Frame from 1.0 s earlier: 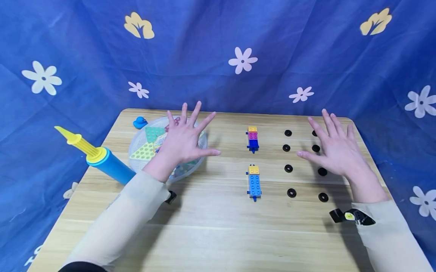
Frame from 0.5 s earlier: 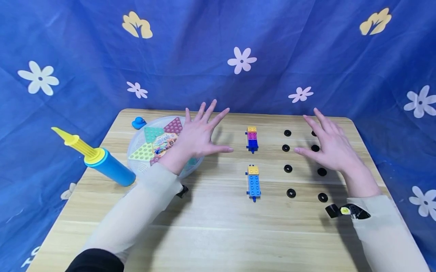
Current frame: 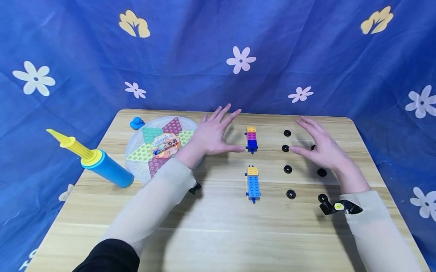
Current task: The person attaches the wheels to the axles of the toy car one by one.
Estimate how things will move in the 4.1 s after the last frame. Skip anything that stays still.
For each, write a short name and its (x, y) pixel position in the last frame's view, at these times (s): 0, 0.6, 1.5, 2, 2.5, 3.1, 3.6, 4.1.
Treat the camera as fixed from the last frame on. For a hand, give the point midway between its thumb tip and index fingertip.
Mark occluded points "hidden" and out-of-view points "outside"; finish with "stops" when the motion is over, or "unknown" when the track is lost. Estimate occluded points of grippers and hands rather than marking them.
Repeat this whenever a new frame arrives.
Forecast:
yellow, pink and blue block toy car: (251, 140) (251, 140) (252, 138) (252, 138) (249, 135) (246, 132) (244, 142) (240, 154)
black toy wheel: (285, 148) (285, 148) (285, 148) (286, 146) (288, 147) (291, 142) (287, 145) (276, 158)
left hand: (231, 129) (242, 130) (244, 134) (243, 137) (241, 135) (238, 131) (237, 140) (234, 152)
right hand: (284, 134) (278, 138) (274, 146) (273, 147) (275, 147) (278, 142) (272, 145) (263, 160)

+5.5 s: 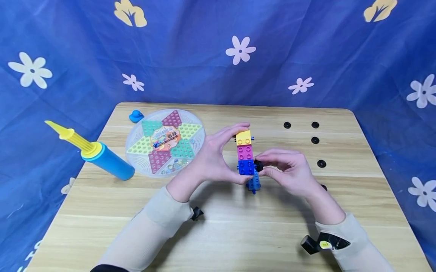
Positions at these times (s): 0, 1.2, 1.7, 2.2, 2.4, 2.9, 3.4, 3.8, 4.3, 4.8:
yellow, pink and blue block toy car: (245, 153) (245, 155) (249, 156) (253, 154) (254, 152) (252, 151) (247, 152) (242, 151) (239, 151) (237, 151)
black toy wheel: (258, 165) (256, 167) (259, 169) (260, 168) (261, 166) (257, 167) (252, 168) (247, 167) (244, 166) (243, 166)
left hand: (239, 153) (239, 155) (240, 157) (243, 154) (245, 149) (245, 142) (241, 142) (236, 141) (233, 140) (231, 141)
right hand: (248, 167) (243, 169) (246, 176) (250, 173) (250, 172) (247, 172) (247, 170) (266, 160) (290, 143) (288, 132)

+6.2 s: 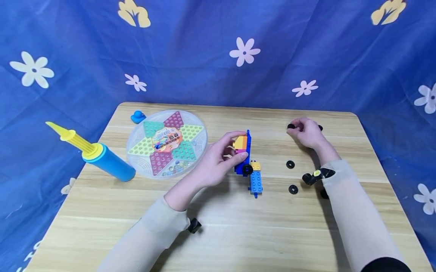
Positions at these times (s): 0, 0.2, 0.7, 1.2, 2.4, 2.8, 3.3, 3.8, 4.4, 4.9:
yellow, pink and blue block toy car: (243, 153) (243, 154) (245, 154) (246, 155) (252, 155) stops
black toy wheel: (247, 170) (248, 170) (250, 170) (250, 170) (257, 172) (258, 172) (259, 173) (260, 173) (258, 174) (256, 173)
black toy wheel: (291, 126) (294, 123) (295, 122) (287, 130) (264, 148) (263, 148) (261, 149) (263, 147) (264, 150) (261, 152)
left hand: (236, 144) (236, 144) (238, 145) (239, 145) (246, 146) (247, 147) (246, 149) (247, 148) (246, 149) (244, 149)
right hand: (280, 127) (282, 123) (280, 120) (270, 129) (247, 150) (246, 149) (244, 148) (246, 149) (247, 150) (248, 152)

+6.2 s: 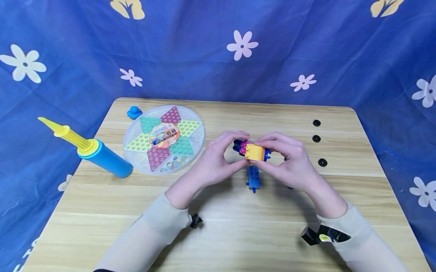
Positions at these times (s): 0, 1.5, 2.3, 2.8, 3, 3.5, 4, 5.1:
yellow, pink and blue block toy car: (251, 150) (242, 146) (238, 146) (235, 146) (235, 146) (235, 147) (237, 148) (242, 146)
black toy wheel: hidden (253, 156) (247, 156) (244, 156) (244, 156) (244, 157) (245, 157) (250, 157)
black toy wheel: (316, 138) (316, 138) (316, 138) (316, 138) (316, 138) (317, 137) (317, 133) (287, 142)
left hand: (238, 150) (228, 133) (229, 136) (226, 136) (225, 136) (226, 137) (228, 137) (232, 137)
right hand: (243, 156) (250, 161) (292, 134) (311, 128) (310, 131) (304, 138) (305, 132) (271, 143)

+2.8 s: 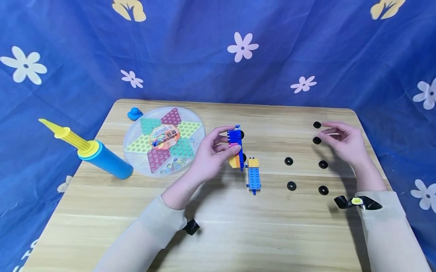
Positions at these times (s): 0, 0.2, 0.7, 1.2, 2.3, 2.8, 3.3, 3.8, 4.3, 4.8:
yellow, pink and blue block toy car: (236, 148) (236, 148) (235, 149) (238, 149) (242, 148) stops
black toy wheel: (242, 134) (241, 134) (241, 135) (244, 136) (248, 135) stops
black toy wheel: (317, 140) (317, 140) (317, 139) (317, 135) (286, 145) (266, 154) (254, 163) stops
left hand: (226, 138) (225, 138) (226, 138) (228, 139) (233, 138) (234, 139) stops
right hand: (311, 129) (310, 133) (305, 139) (305, 134) (272, 145) (252, 156) (240, 165) stops

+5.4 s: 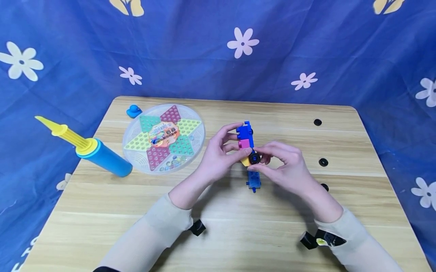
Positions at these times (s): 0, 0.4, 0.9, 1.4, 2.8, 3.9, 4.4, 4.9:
yellow, pink and blue block toy car: (246, 145) (242, 145) (241, 146) (242, 147) (244, 150) (248, 150) (250, 152) (251, 154)
black toy wheel: (251, 131) (249, 133) (247, 134) (249, 135) (251, 137) (255, 137) (258, 139) hidden
black toy wheel: (254, 158) (250, 160) (248, 161) (249, 162) (249, 165) (253, 166) (255, 168) (255, 171)
black toy wheel: (317, 122) (317, 122) (317, 122) (317, 122) (319, 113) (287, 128) (270, 142) (260, 146)
left hand: (236, 137) (233, 137) (231, 137) (233, 138) (234, 141) (239, 141) (242, 143) (243, 146)
right hand: (241, 161) (261, 150) (294, 126) (306, 121) (305, 111) (269, 128) (251, 142) (243, 145)

